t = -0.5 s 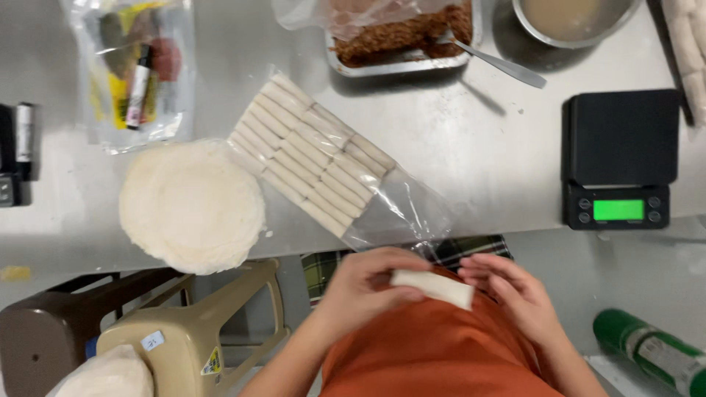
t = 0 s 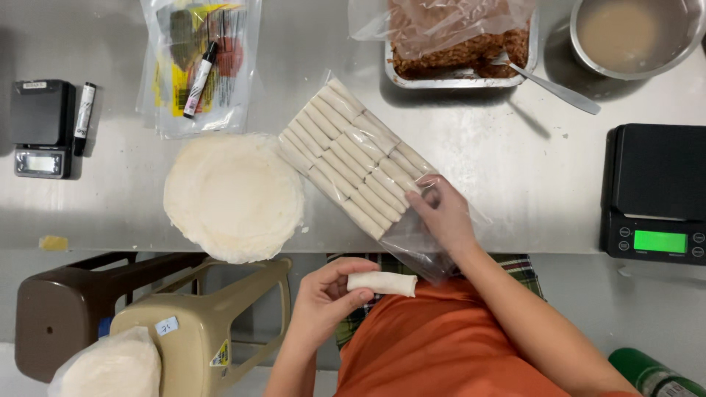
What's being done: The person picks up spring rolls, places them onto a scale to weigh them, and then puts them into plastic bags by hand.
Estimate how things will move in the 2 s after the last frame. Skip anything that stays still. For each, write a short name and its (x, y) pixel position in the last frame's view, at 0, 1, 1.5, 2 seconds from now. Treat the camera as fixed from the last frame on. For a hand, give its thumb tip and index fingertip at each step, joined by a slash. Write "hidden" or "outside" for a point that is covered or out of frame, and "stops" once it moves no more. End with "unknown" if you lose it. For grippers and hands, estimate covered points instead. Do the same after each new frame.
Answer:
white spring roll: (382, 283) (506, 294) (517, 282) (543, 227)
white spring roll: (419, 180) (521, 286) (525, 267) (563, 232)
left hand: (371, 294)/(376, 274) (501, 304)/(512, 247) (514, 291)/(522, 261) (536, 275)/(534, 230)
right hand: (410, 203)/(416, 193) (532, 315)/(533, 290) (560, 317)/(564, 270) (544, 264)/(564, 238)

